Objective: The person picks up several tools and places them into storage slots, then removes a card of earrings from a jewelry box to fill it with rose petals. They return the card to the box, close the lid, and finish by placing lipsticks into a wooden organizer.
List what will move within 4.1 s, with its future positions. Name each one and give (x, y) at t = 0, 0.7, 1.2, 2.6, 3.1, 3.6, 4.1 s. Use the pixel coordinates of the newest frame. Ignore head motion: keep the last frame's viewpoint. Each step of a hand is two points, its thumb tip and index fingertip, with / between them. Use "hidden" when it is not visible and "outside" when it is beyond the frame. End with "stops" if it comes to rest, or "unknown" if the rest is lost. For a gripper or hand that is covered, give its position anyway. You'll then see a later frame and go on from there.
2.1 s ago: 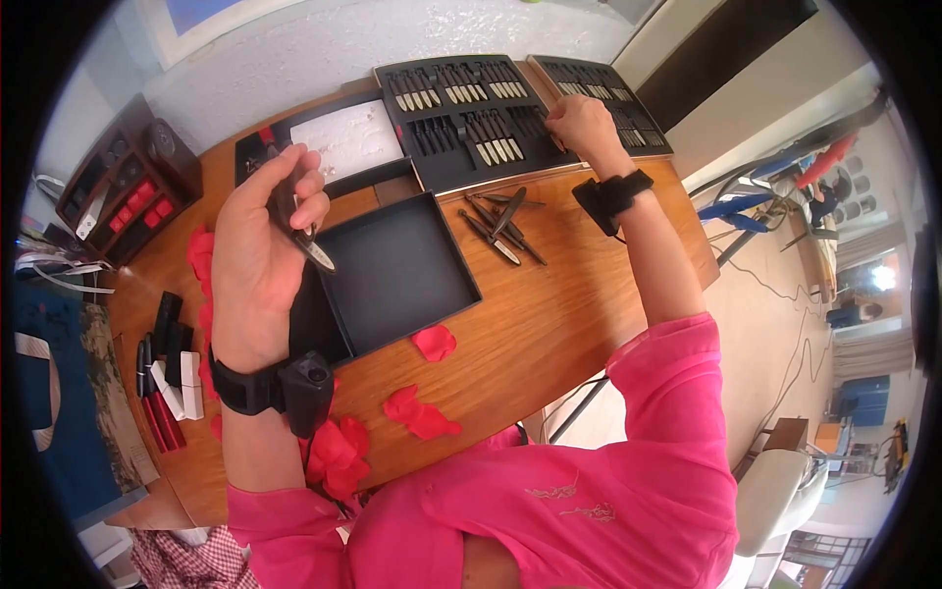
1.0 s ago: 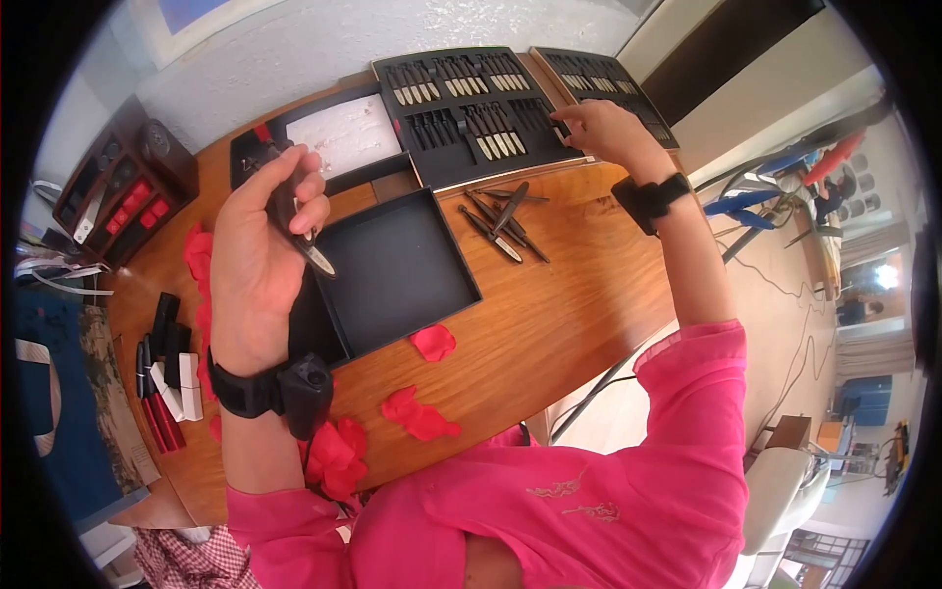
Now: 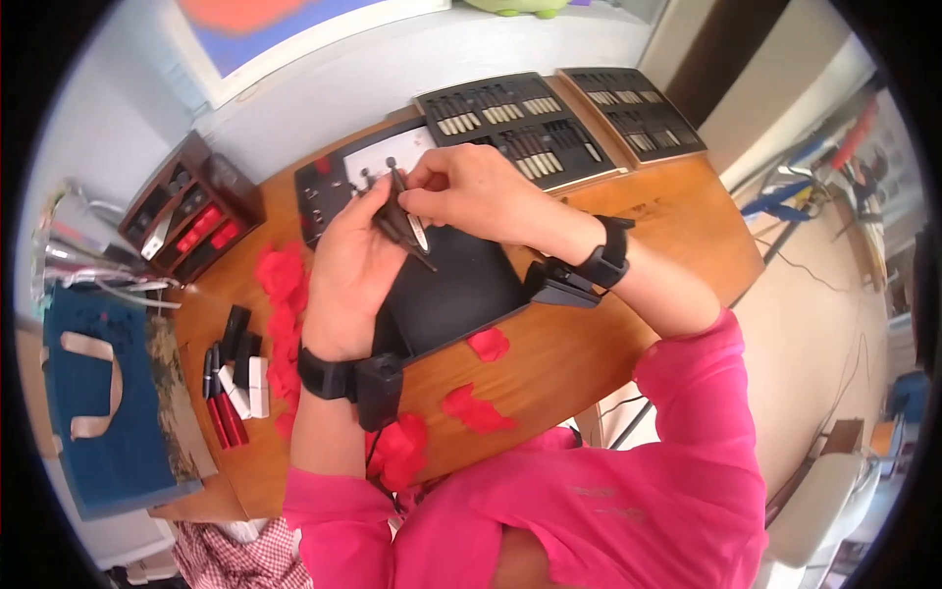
dark metal tool with pale tip: (409, 211) (589, 145) (579, 137) (586, 143) (579, 147) stops
dark metal tool with silver tip: hidden hidden hidden hidden (443, 181) (466, 169) (471, 174)
bunch of dark metal tools: (395, 224) (378, 234) (376, 234) (380, 231) (420, 237) (409, 244) (416, 216)
left hand: (381, 179)/(397, 173) (370, 183)/(385, 185) (371, 183)/(385, 183) (377, 185)/(397, 181) (455, 206)/(455, 162) (438, 198)/(450, 194) (464, 221)/(455, 211)
right hand: (410, 197)/(423, 196) (584, 126)/(592, 126) (574, 133)/(584, 129) (582, 143)/(580, 133) (459, 177)/(454, 190) (477, 151)/(468, 163) (482, 164)/(473, 168)

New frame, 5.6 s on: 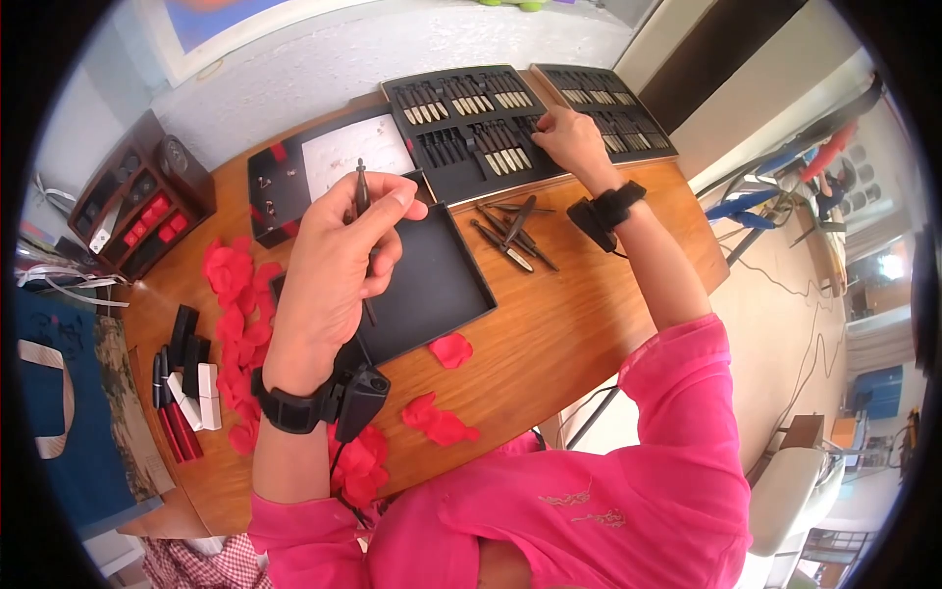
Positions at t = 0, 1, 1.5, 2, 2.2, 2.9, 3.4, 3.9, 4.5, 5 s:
dark metal tool with silver tip: (539, 135) (546, 139) (538, 133) (545, 135) (548, 136) (570, 144) hidden hidden hidden hidden
dark metal tool with pale tip: hidden hidden hidden (387, 223) (402, 207) (442, 185) (543, 111) (542, 138) stops
bunch of dark metal tools: (362, 221) (368, 238) (372, 247) hidden hidden hidden hidden hidden hidden hidden
right hand: (537, 134)/(545, 124) (544, 138)/(539, 127) (541, 136)/(537, 123) (392, 203)/(402, 212) (410, 159)/(401, 177) (461, 156)/(438, 163) (548, 101)/(535, 94) (537, 131)/(542, 125) (538, 129)/(539, 126) (545, 135)/(540, 129)

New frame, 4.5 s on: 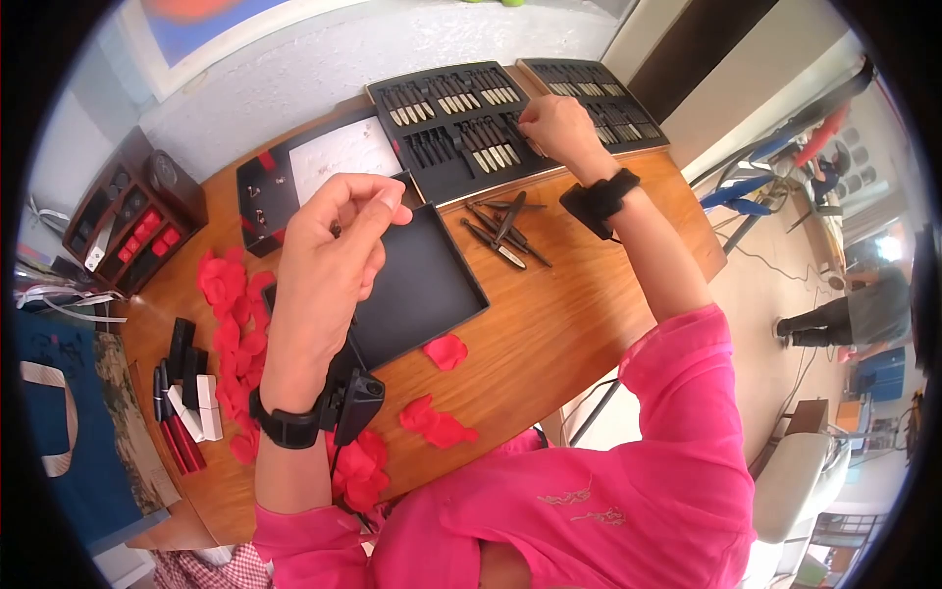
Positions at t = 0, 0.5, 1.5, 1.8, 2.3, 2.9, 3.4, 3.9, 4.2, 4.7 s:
dark metal tool with silver tip: hidden hidden hidden (352, 254) (380, 221) (421, 163) (430, 158) (545, 107) (523, 133) (516, 132)
left hand: (395, 191)/(400, 193) (394, 190)/(406, 194) (393, 193)/(407, 196) (313, 150)/(377, 169) (278, 140)/(387, 159) (408, 203)/(414, 188) (417, 209)/(425, 199) (357, 175)/(380, 172) (358, 176)/(380, 176) unknown
right hand: (526, 124)/(527, 120) (533, 130)/(527, 124) (543, 149)/(516, 122) (474, 143)/(471, 135) (388, 182)/(373, 189) (432, 154)/(418, 168) (445, 137)/(438, 142) (536, 97)/(536, 85) (520, 128)/(522, 117) (513, 125)/(517, 120)

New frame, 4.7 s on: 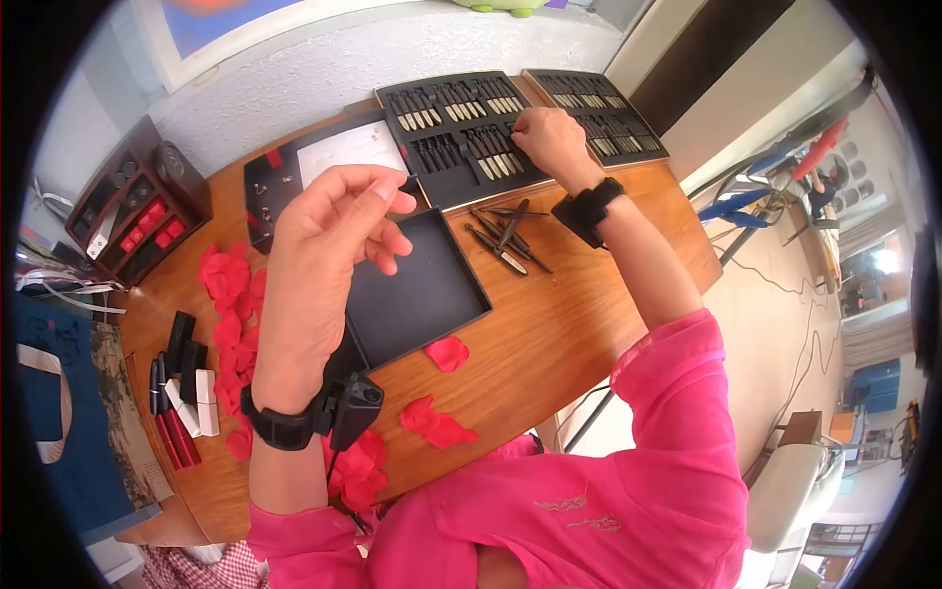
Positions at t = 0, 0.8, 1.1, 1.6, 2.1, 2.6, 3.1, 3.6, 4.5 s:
dark metal tool with silver tip: (521, 141) (528, 148) (527, 150) (536, 155) hidden hidden hidden hidden hidden
pile of dark metal tools: (506, 237) (506, 237) (506, 237) (510, 241) (504, 235) (480, 232) (384, 169) (310, 262) (284, 288)
right hand: (518, 134)/(522, 129) (534, 151)/(519, 129) (534, 151)/(519, 129) (535, 228)/(521, 212) (513, 241)/(529, 211) (506, 242)/(514, 232) (435, 219)/(438, 156) (325, 301)/(302, 221) (334, 274)/(341, 253)

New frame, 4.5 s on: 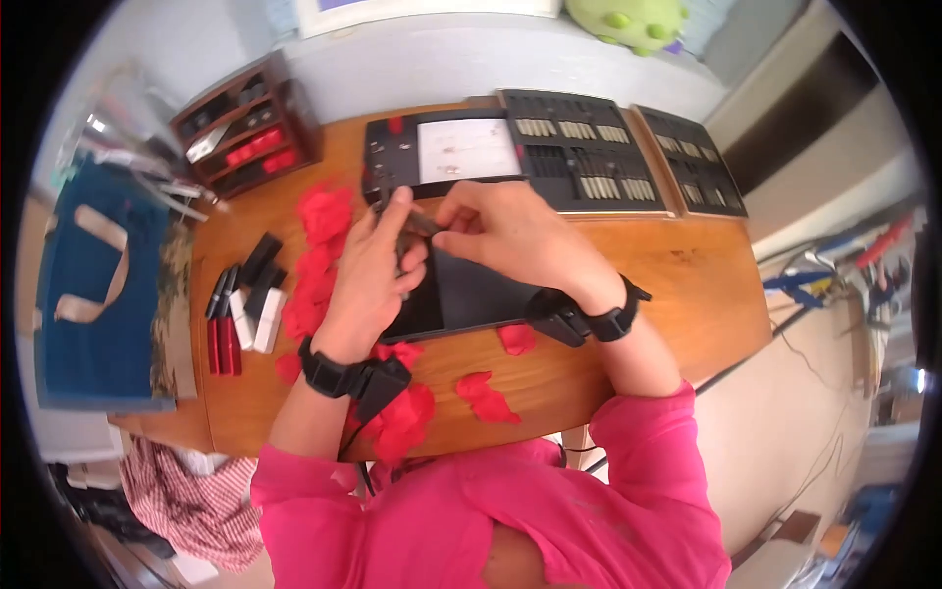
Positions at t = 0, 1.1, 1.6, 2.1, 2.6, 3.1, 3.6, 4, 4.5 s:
pile of dark metal tools: (395, 236) (389, 231) (388, 234) (388, 233) (390, 235) (401, 247) (410, 260) (406, 229) (408, 223)
dark metal tool with pale tip: (421, 222) (573, 173) stops
dark metal tool with silver tip: hidden hidden hidden hidden hidden (420, 208) (443, 214) (457, 182) (608, 132)
left hand: (398, 191)/(415, 211) (385, 188)/(406, 209) (387, 190)/(407, 210) (387, 190)/(408, 210) (389, 192)/(409, 211) (400, 196)/(441, 204) (422, 207)/(460, 224) (444, 219)/(456, 218) (430, 212)/(442, 215)
right hand: (449, 235)/(456, 220) (573, 163)/(578, 168) (572, 166)/(576, 164) (571, 172)/(565, 149) (573, 175)/(567, 152) (563, 158)/(570, 134) (454, 180)/(453, 195) (460, 165)/(455, 177) (602, 117)/(607, 107)

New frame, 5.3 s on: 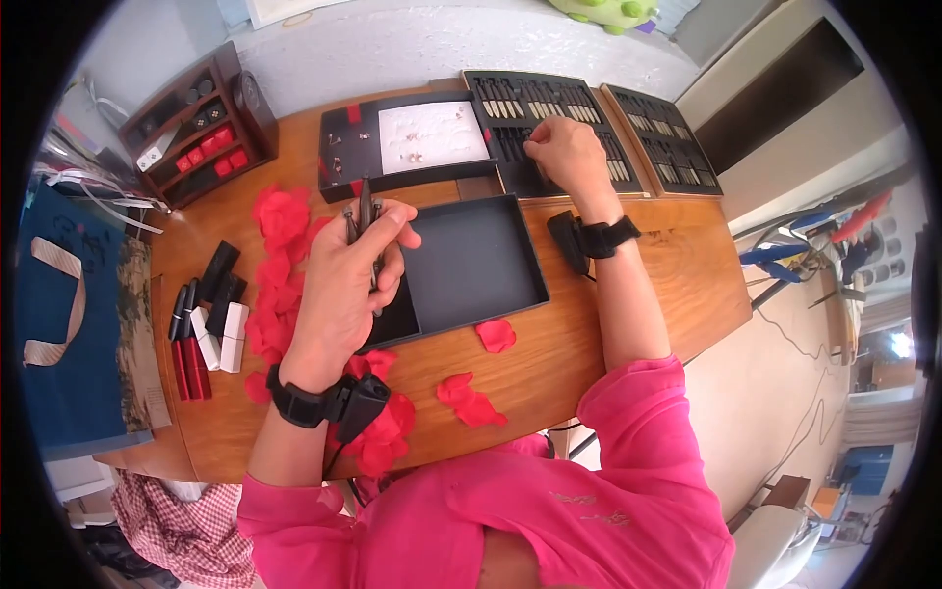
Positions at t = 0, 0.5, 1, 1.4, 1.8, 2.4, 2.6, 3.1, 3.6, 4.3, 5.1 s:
pile of dark metal tools: (362, 225) (364, 225) (366, 225) (368, 225) (368, 224) (369, 224) (369, 224) (371, 246) (391, 268) (363, 222) (356, 216)
dark metal tool with silver tip: hidden hidden hidden hidden hidden hidden hidden hidden (399, 226) (428, 180) (534, 162)
right hand: (530, 144)/(540, 139) (545, 146)/(545, 135) (540, 163)/(536, 139) (539, 163)/(542, 159) (540, 163)/(533, 136) (540, 172)/(531, 143) (545, 173)/(531, 144) (554, 157)/(550, 150) (421, 210)/(421, 213) (430, 175)/(439, 180) (536, 142)/(544, 132)

